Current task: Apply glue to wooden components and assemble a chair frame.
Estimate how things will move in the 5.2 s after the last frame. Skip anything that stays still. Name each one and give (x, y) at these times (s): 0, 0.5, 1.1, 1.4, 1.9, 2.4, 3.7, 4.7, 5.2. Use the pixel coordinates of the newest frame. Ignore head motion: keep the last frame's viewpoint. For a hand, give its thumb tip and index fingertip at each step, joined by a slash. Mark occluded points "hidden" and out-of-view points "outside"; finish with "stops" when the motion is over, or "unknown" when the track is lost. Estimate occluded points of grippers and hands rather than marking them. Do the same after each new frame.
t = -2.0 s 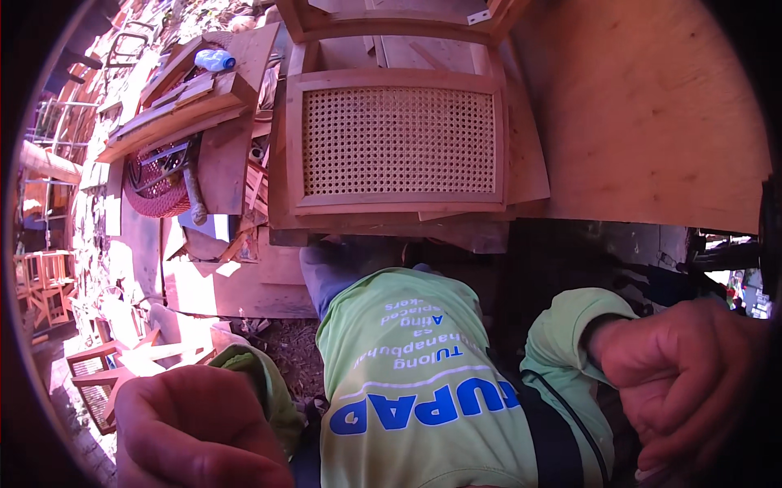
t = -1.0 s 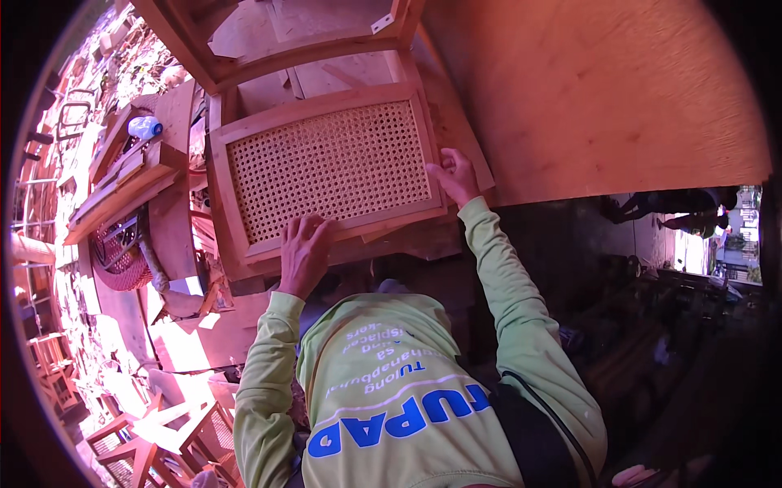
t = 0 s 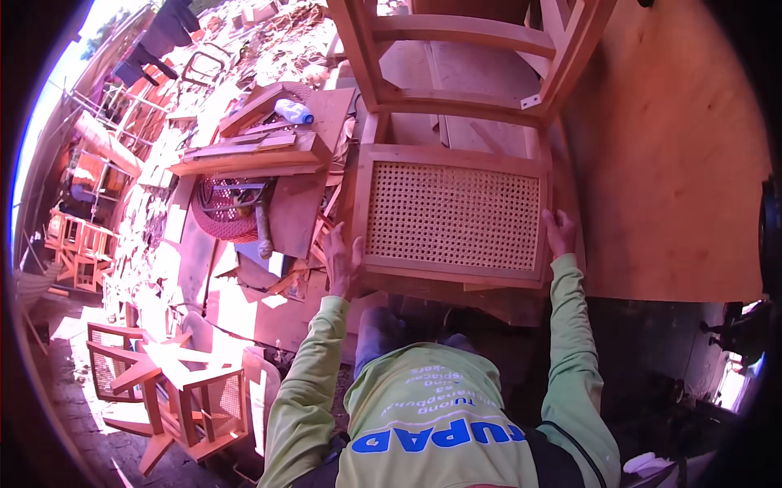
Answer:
left hand: (359, 239)/(345, 223) (369, 222)/(364, 218) (371, 225)/(372, 219) (382, 236)/(366, 221) (374, 233)/(360, 219) (381, 241)/(363, 224) (377, 211)/(363, 205) (279, 232)/(274, 226) (262, 268)/(259, 260)
right hand: (545, 211)/(551, 214) (550, 209)/(560, 211) (458, 271)/(470, 257) (377, 306)/(372, 292) (240, 346)/(224, 322) (430, 169)/(429, 152) (434, 170)/(433, 160) (437, 156)/(434, 144) (322, 107)/(294, 116)

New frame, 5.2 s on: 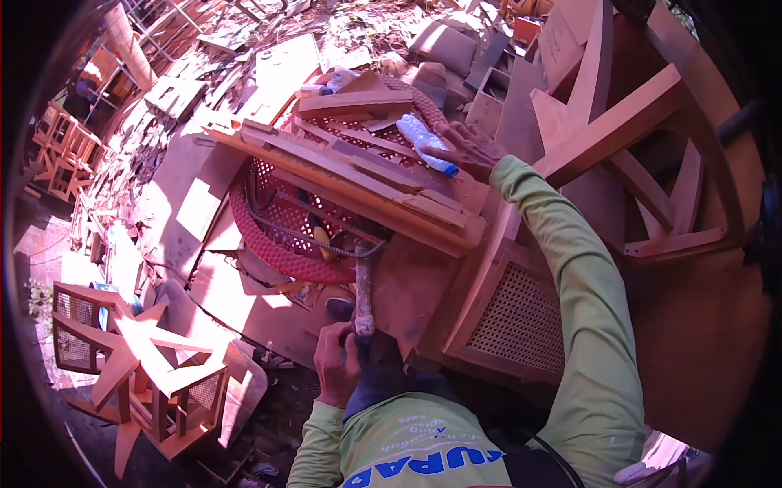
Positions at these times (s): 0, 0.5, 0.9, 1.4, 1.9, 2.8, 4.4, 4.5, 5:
white plastic glue bottle with blue cap: (425, 143) (431, 134) (494, 159) (530, 307) (495, 349) (454, 361) (437, 338) (432, 340) (431, 342)
left hand: (351, 336)/(350, 327) (331, 341)/(329, 334) (338, 334)/(338, 326) (497, 333)/(498, 300) (461, 367)/(458, 346) (314, 278)/(312, 276) (396, 348)/(393, 336) (392, 352)/(386, 338) (400, 362)/(401, 360)
right hand: (457, 152)/(422, 147) (446, 148)/(420, 132) (474, 165)/(492, 128) (515, 310)/(533, 279) (482, 360)/(496, 329) (450, 352)/(446, 328) (428, 343)/(438, 324) (425, 347)/(435, 330) (423, 349)/(433, 330)

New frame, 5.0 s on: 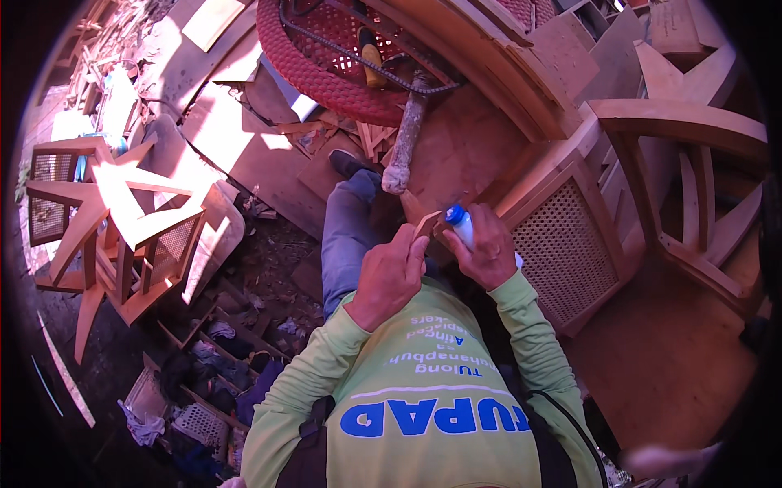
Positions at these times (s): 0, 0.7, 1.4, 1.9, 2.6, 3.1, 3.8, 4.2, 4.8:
small flat wood scrap: (426, 224) (437, 228) (442, 223) (440, 226) (444, 223) (439, 218) (439, 222) (438, 223) (437, 229)
left hand: (421, 242)/(420, 239) (436, 235)/(433, 246) (438, 229)/(441, 248) (439, 231)/(432, 244) (438, 229)/(438, 245) (437, 222)/(438, 241) (437, 226)/(432, 242) (437, 226)/(433, 244) (434, 233)/(434, 251)

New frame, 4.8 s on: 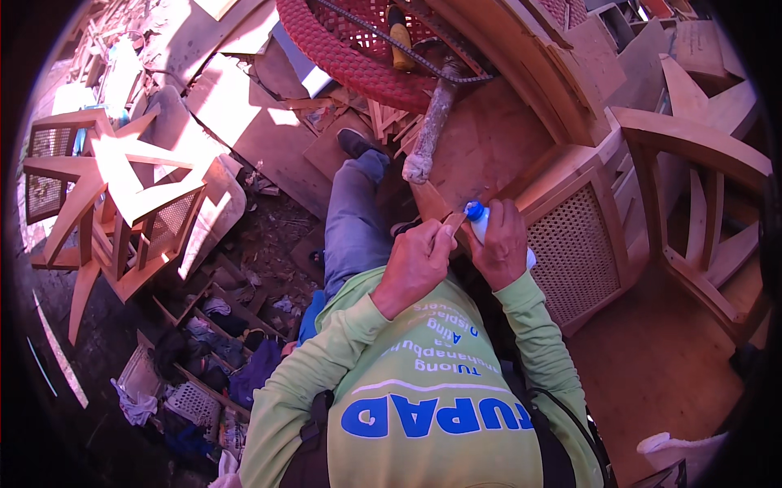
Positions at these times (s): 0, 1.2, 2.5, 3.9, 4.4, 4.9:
small flat wood scrap: (452, 222) (459, 210) (454, 210) (459, 214) (450, 212) (458, 206)
left hand: (449, 227)/(446, 244) (452, 214)/(455, 229) (451, 215)/(450, 231) (455, 222)/(452, 235) (448, 221)/(445, 231) (455, 214)/(448, 223)

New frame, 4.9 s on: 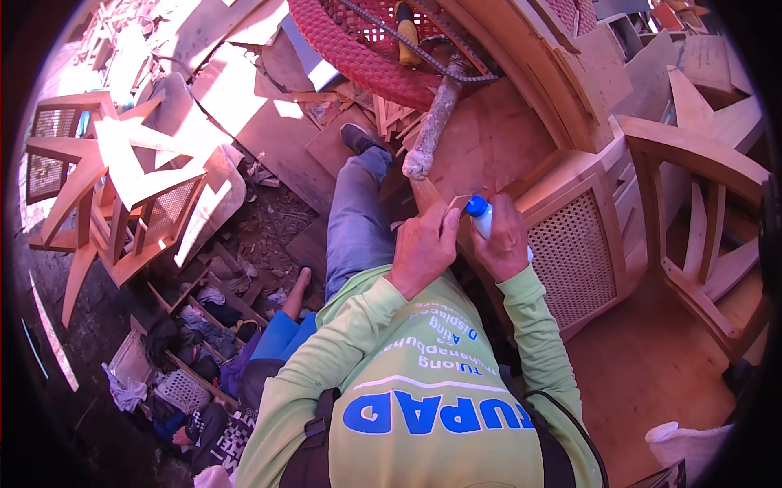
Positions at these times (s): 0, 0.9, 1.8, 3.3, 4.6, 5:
white plastic glue bottle with blue cap: (483, 220) (478, 224) (499, 238) (528, 249) (533, 278) (528, 283)
small flat wood scrap: (457, 205) (437, 211) (391, 193) (294, 165) hidden hidden
left hand: (454, 213)/(447, 222) (436, 222)/(429, 231) (387, 207)/(389, 204) (286, 168)/(287, 168) (499, 278)/(548, 246) (505, 288)/(528, 263)
right hand: (476, 223)/(490, 210) (467, 230)/(478, 210) (485, 239)/(500, 224) (508, 241)/(527, 224) (514, 283)/(542, 262) (515, 284)/(539, 266)

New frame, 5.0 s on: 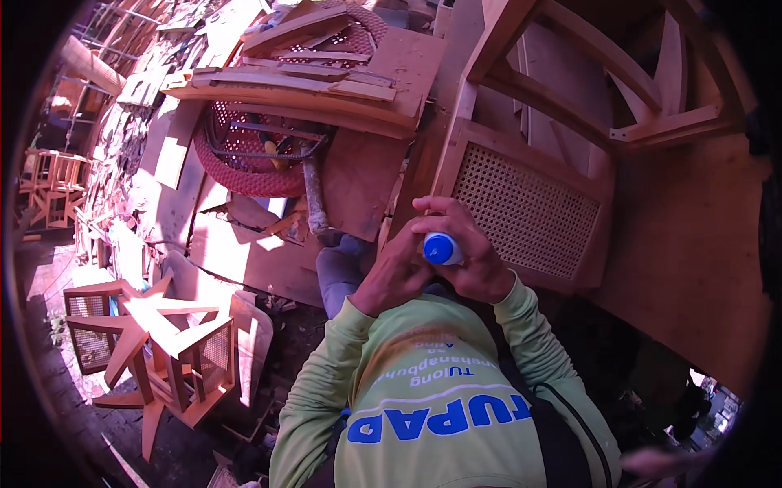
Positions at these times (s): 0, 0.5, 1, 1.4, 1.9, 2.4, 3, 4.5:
white plastic glue bottle with blue cap: (442, 250) (444, 262) (445, 266) (419, 260) (364, 215) (356, 212) (343, 219) (375, 217)
long thin wooden strip: hidden hidden hidden hidden hidden hidden (531, 162) (616, 164)
left hand: (437, 268)/(439, 236) (441, 275)/(447, 253) (444, 278)/(445, 247) (424, 275)/(419, 251) (365, 210)/(357, 207) (357, 205)/(351, 206) (338, 204)/(340, 206) (380, 213)/(375, 207)
right hand: (428, 258)/(419, 229) (437, 266)/(420, 236) (430, 281)/(413, 249) (437, 277)/(431, 233) (533, 178)/(542, 160) (530, 169)/(533, 158) (492, 155)/(500, 144) (608, 171)/(612, 154)

